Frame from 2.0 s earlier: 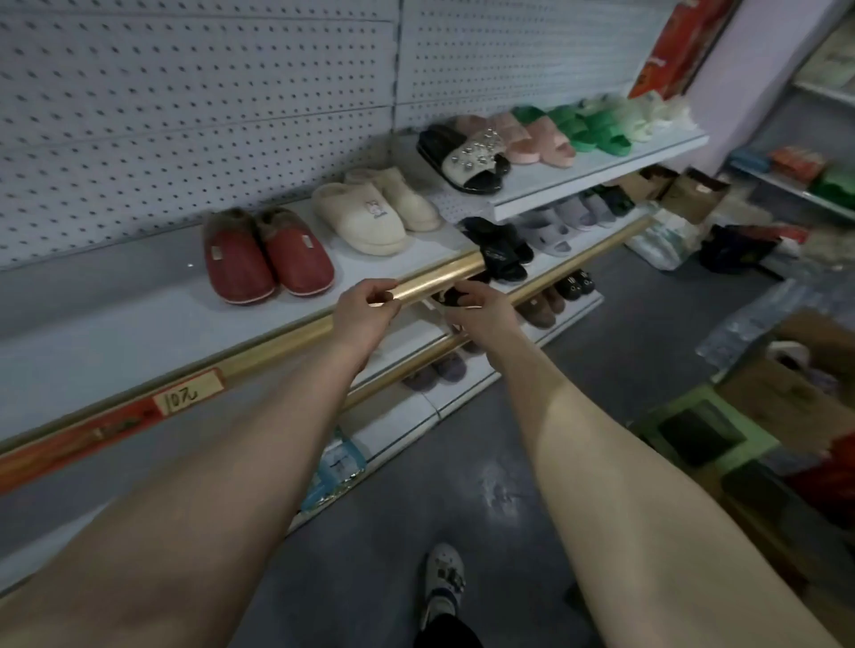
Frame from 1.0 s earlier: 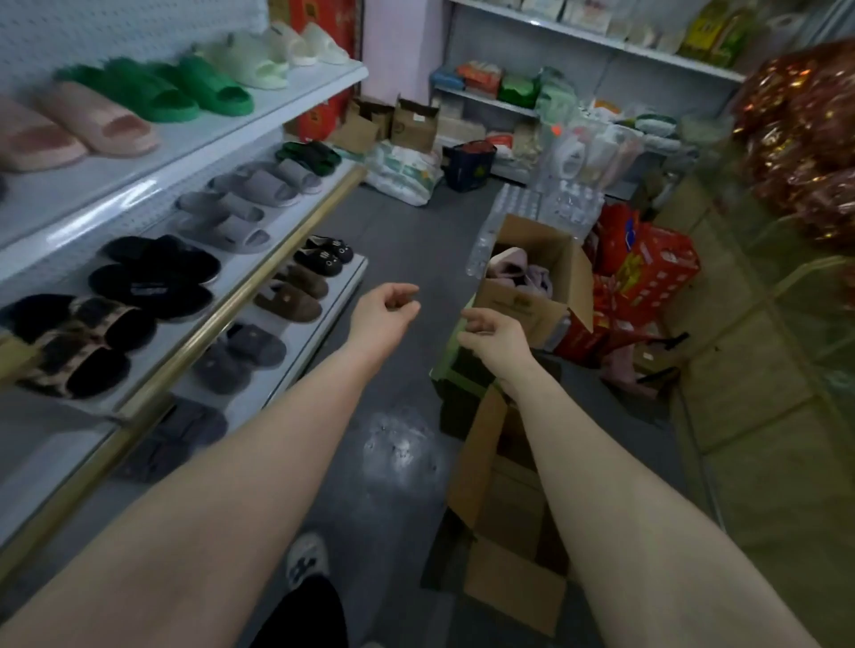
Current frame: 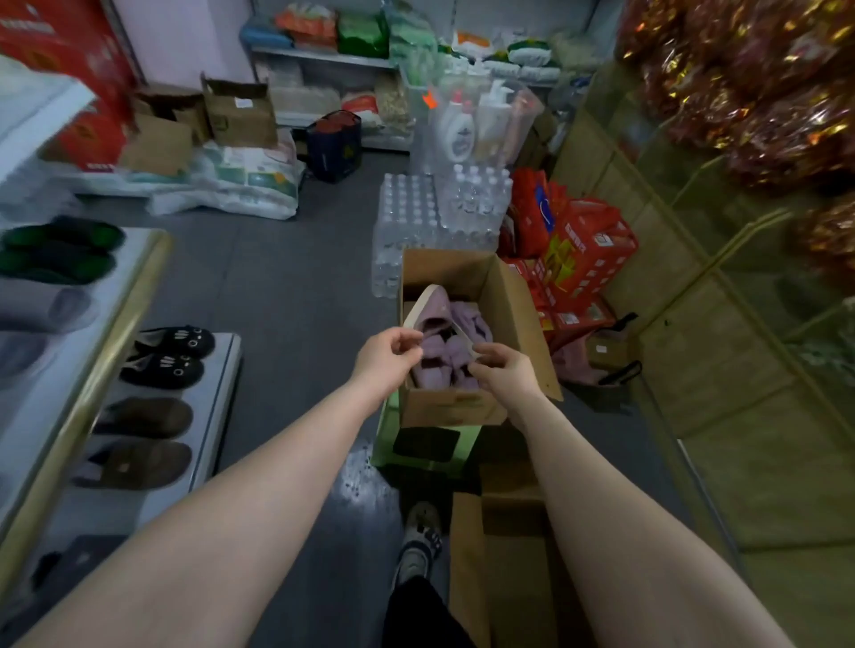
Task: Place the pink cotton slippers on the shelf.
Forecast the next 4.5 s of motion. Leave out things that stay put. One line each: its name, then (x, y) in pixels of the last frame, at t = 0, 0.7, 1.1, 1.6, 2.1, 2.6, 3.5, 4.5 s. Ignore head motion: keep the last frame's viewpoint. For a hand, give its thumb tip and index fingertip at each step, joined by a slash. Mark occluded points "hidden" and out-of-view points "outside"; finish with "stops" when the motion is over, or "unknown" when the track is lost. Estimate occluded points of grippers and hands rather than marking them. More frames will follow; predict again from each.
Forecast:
pink ribbed cotton slipper: (429, 309) (429, 309) (429, 309) (436, 308) (434, 340) (435, 340) (448, 273) (453, 238)
pink ribbed cotton slipper: (470, 323) (470, 323) (470, 323) (465, 314) (462, 319) (465, 325) (464, 303) (480, 282)
left hand: (420, 349)/(424, 334) (439, 281)/(433, 270) (440, 292)/(432, 277) (427, 320)/(422, 289) (437, 346)/(413, 332) (437, 346)/(426, 350) (431, 264)/(430, 277) (453, 250)/(455, 259)
right hand: (472, 365)/(473, 345) (476, 298)/(479, 291) (470, 311)/(476, 307) (460, 315)/(468, 310) (462, 311)/(467, 310) (457, 333)/(464, 314) (497, 275)/(477, 265) (488, 265)/(492, 264)

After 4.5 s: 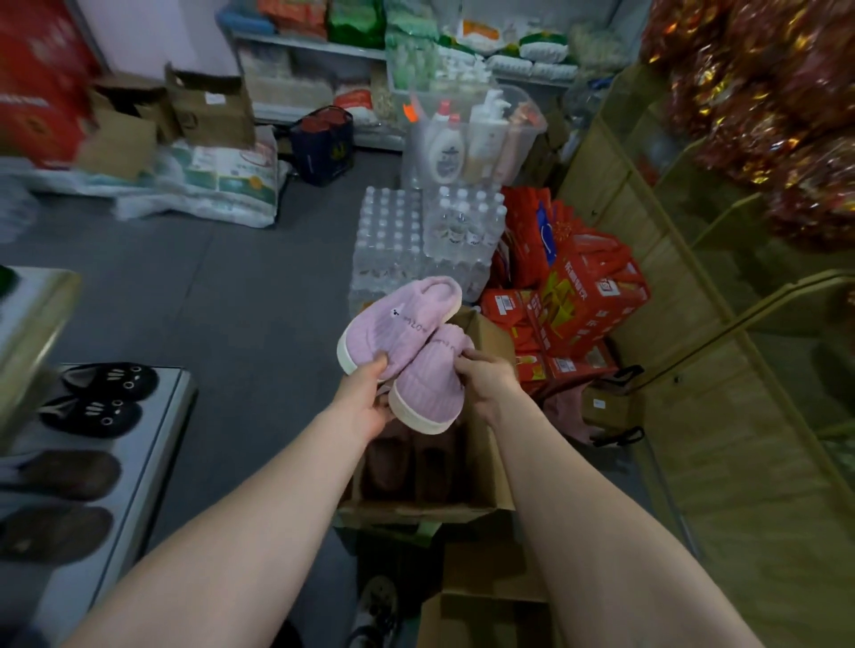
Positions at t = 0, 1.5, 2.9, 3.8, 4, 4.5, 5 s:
pink ribbed cotton slipper: (398, 323) outside hidden hidden hidden hidden hidden
pink ribbed cotton slipper: (433, 379) outside hidden hidden hidden hidden hidden
left hand: (390, 351)/(396, 356) outside unknown
right hand: (441, 365)/(449, 357) outside unknown

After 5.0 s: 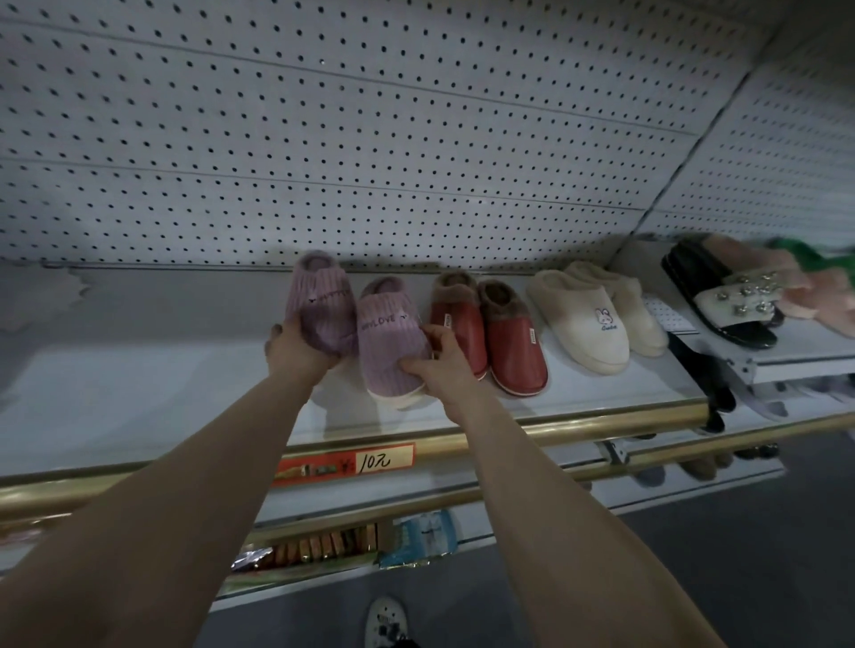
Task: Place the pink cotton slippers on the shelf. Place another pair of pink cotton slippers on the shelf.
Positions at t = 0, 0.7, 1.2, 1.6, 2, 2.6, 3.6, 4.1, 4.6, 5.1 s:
left hand: (343, 356)/(305, 317) (392, 371)/(381, 341) (580, 440)/(572, 396) outside outside outside outside outside outside outside
right hand: (403, 366)/(421, 332) (438, 371)/(447, 355) (607, 464)/(620, 420) outside outside outside outside outside outside outside

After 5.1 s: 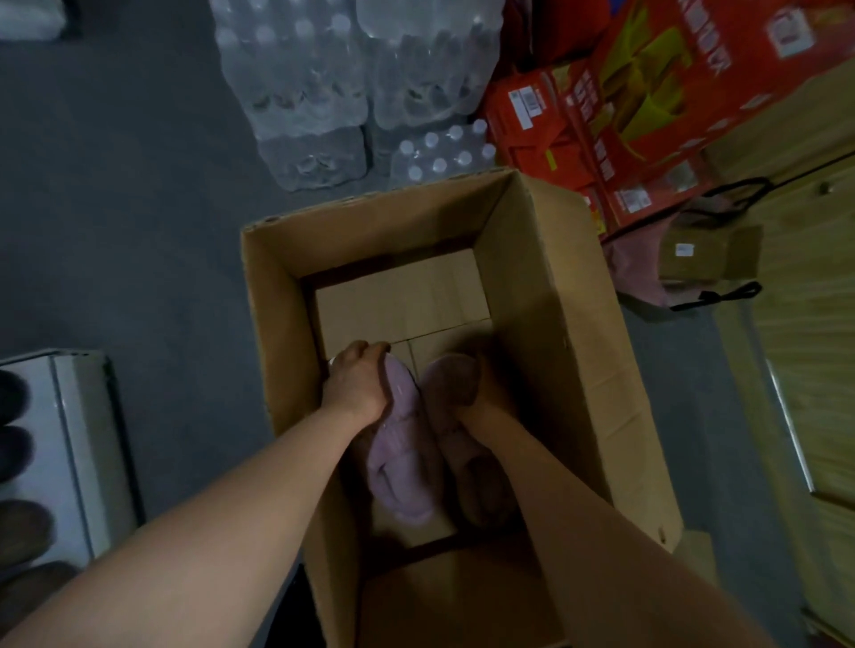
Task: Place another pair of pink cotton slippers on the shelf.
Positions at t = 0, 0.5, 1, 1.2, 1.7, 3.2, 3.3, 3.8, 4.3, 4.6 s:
pink ribbed cotton slipper: (401, 444) (390, 469) (388, 509) (402, 511) (351, 321) hidden hidden hidden hidden hidden
pink ribbed cotton slipper: (464, 430) (458, 437) (452, 449) (452, 423) (431, 465) hidden hidden hidden hidden hidden
left hand: (380, 391)/(384, 343) (388, 401)/(391, 377) (427, 445)/(408, 412) (428, 426)/(410, 412) (295, 397)/(288, 393) unknown
right hand: (448, 407)/(479, 351) (454, 402)/(465, 373) (447, 433)/(448, 394) (459, 411)/(485, 354) (481, 426)/(579, 411) unknown

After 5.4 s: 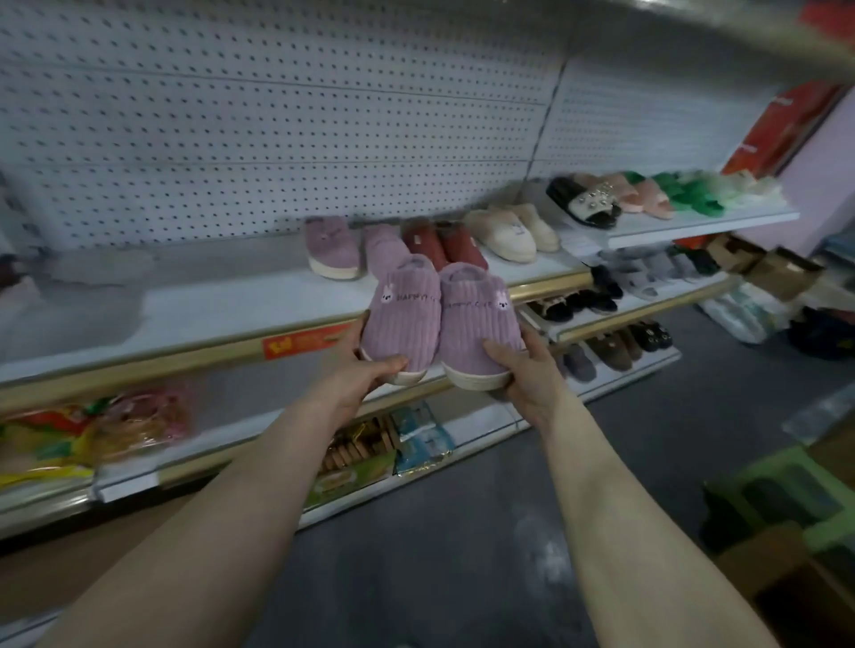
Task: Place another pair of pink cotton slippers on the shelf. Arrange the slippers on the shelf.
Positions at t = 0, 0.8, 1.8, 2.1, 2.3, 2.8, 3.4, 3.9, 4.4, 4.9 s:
pink ribbed cotton slipper: (402, 318) (245, 277) (220, 291) (215, 293) (215, 293) (215, 293) hidden hidden hidden hidden
pink ribbed cotton slipper: (478, 325) (309, 275) (260, 263) (267, 265) (267, 265) (267, 265) hidden hidden hidden hidden
left hand: (408, 366)/(379, 316) (248, 285)/(218, 267) (214, 254)/(205, 242) (257, 253)/(261, 235) (296, 249)/(304, 224) (495, 242)/(506, 216) (758, 245)/(770, 223) (824, 218)/(833, 203) outside outside
right hand: (483, 346)/(495, 322) (333, 294)/(343, 270) (296, 278)/(305, 255) (308, 266)/(312, 246) (336, 253)/(337, 233) (513, 245)/(515, 220) (791, 257)/(787, 231) (849, 232)/(851, 213) outside outside

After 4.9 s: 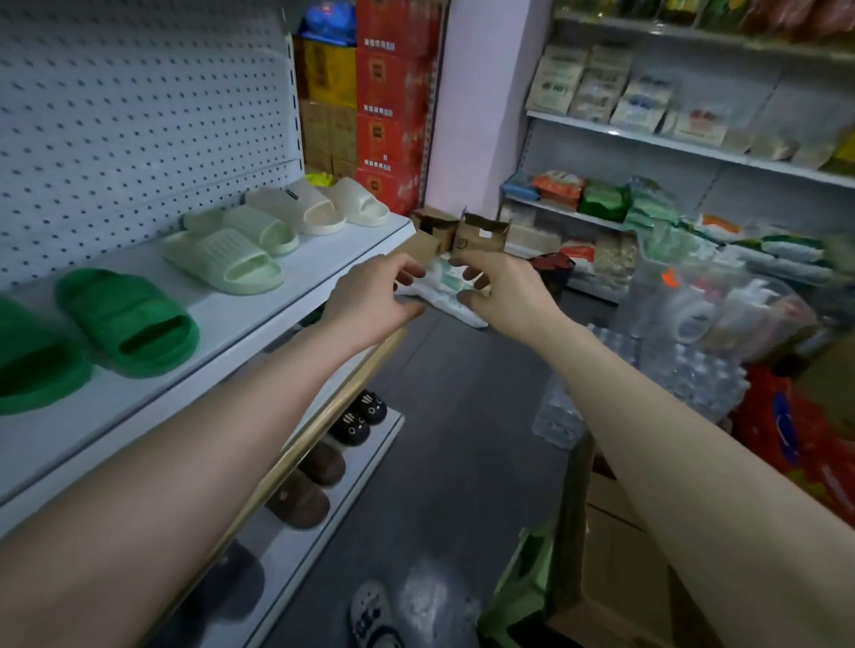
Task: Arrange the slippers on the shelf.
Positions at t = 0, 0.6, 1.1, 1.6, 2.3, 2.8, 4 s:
cream slide sandal: (299, 207) (299, 207) (321, 205) (311, 212) (313, 212) (313, 211) (330, 217)
cream slide sandal: (355, 200) (355, 200) (354, 201) (349, 207) (346, 208) (334, 202) (350, 205)
left hand: (425, 306)/(424, 275) (378, 212)/(372, 191) (329, 215)/(312, 182) (307, 213)/(292, 175) (305, 221)/(295, 178) (305, 212)/(296, 177) (331, 224)/(316, 179)
right hand: (463, 294)/(452, 260) (407, 200)/(396, 180) (366, 198)/(348, 173) (364, 209)/(337, 177) (362, 215)/(333, 183) (350, 208)/(322, 179) (373, 203)/(343, 177)

